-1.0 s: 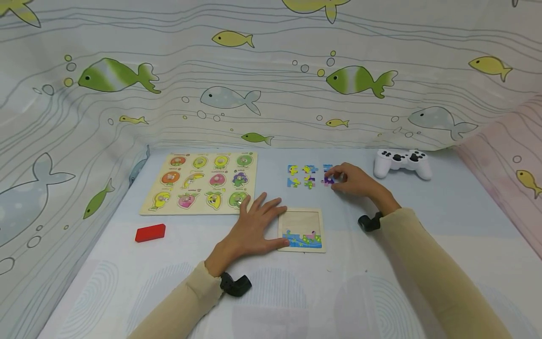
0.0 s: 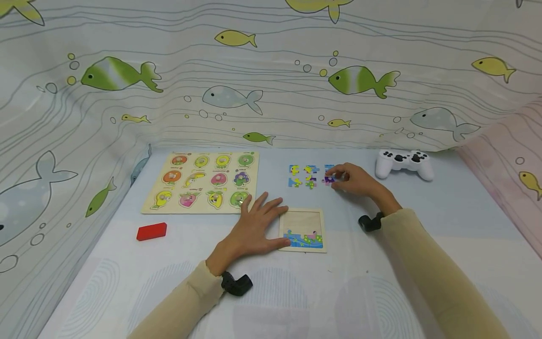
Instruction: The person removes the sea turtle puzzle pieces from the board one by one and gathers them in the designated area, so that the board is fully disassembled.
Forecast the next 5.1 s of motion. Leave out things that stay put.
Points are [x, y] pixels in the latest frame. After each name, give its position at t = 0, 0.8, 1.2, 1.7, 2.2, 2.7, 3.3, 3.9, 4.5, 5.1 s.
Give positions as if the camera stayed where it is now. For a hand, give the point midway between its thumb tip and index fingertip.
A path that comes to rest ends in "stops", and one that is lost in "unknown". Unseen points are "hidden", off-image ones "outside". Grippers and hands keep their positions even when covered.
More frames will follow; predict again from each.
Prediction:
right hand: [325, 181] [319, 192] [311, 205] [303, 215] [293, 231] [289, 237] stops

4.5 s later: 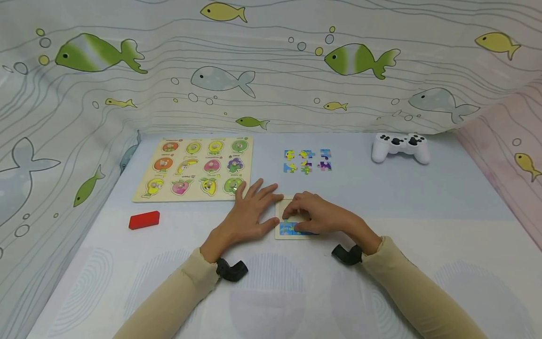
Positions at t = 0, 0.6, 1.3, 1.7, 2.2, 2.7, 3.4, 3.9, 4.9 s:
blue corner jigsaw piece: [286, 228] [286, 227] [287, 225] [289, 219] [292, 205] [294, 190] [291, 186] stops
right hand: [285, 226] [284, 225] [282, 223] [285, 215] [290, 201] [291, 185] [286, 182] [284, 187] [282, 186]

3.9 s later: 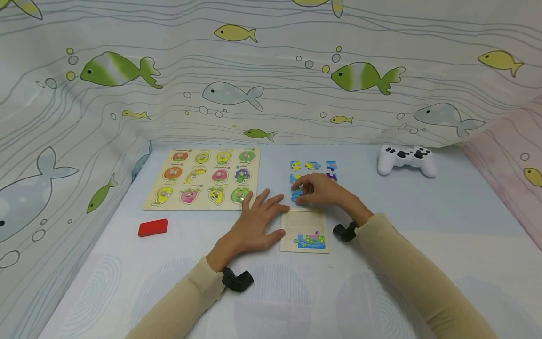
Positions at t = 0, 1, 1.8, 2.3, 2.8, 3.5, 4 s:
right hand: [290, 197] [289, 196] [289, 194] [291, 193] [301, 201] [304, 218] [304, 230]

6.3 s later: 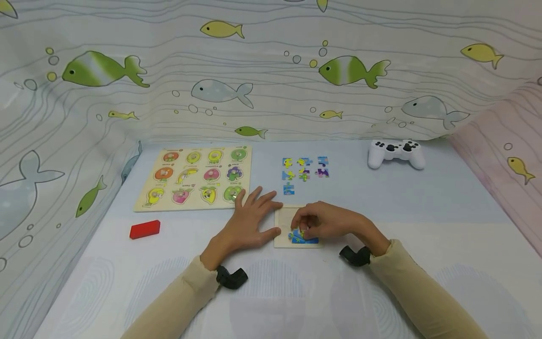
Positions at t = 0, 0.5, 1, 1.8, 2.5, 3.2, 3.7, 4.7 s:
blue and green edge jigsaw piece: [297, 236] [297, 235] [297, 226] [308, 203] [306, 193] [304, 191] stops
right hand: [294, 235] [296, 234] [296, 224] [305, 201] [304, 190] stops

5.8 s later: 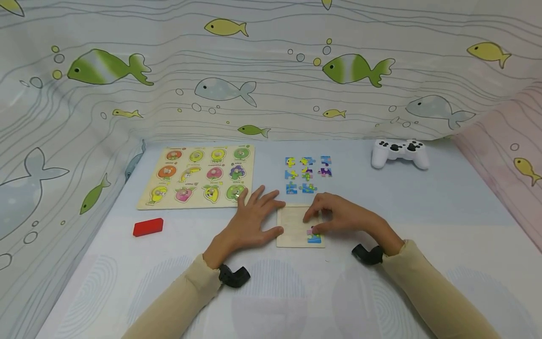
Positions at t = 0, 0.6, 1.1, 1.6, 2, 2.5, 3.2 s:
pink, green and blue corner jigsaw piece: [313, 236] [314, 235] [313, 235] [313, 235] [314, 235] [313, 232] [327, 196]
right hand: [304, 228] [305, 237] [306, 240] [307, 240] [306, 242] [306, 236] [322, 199]

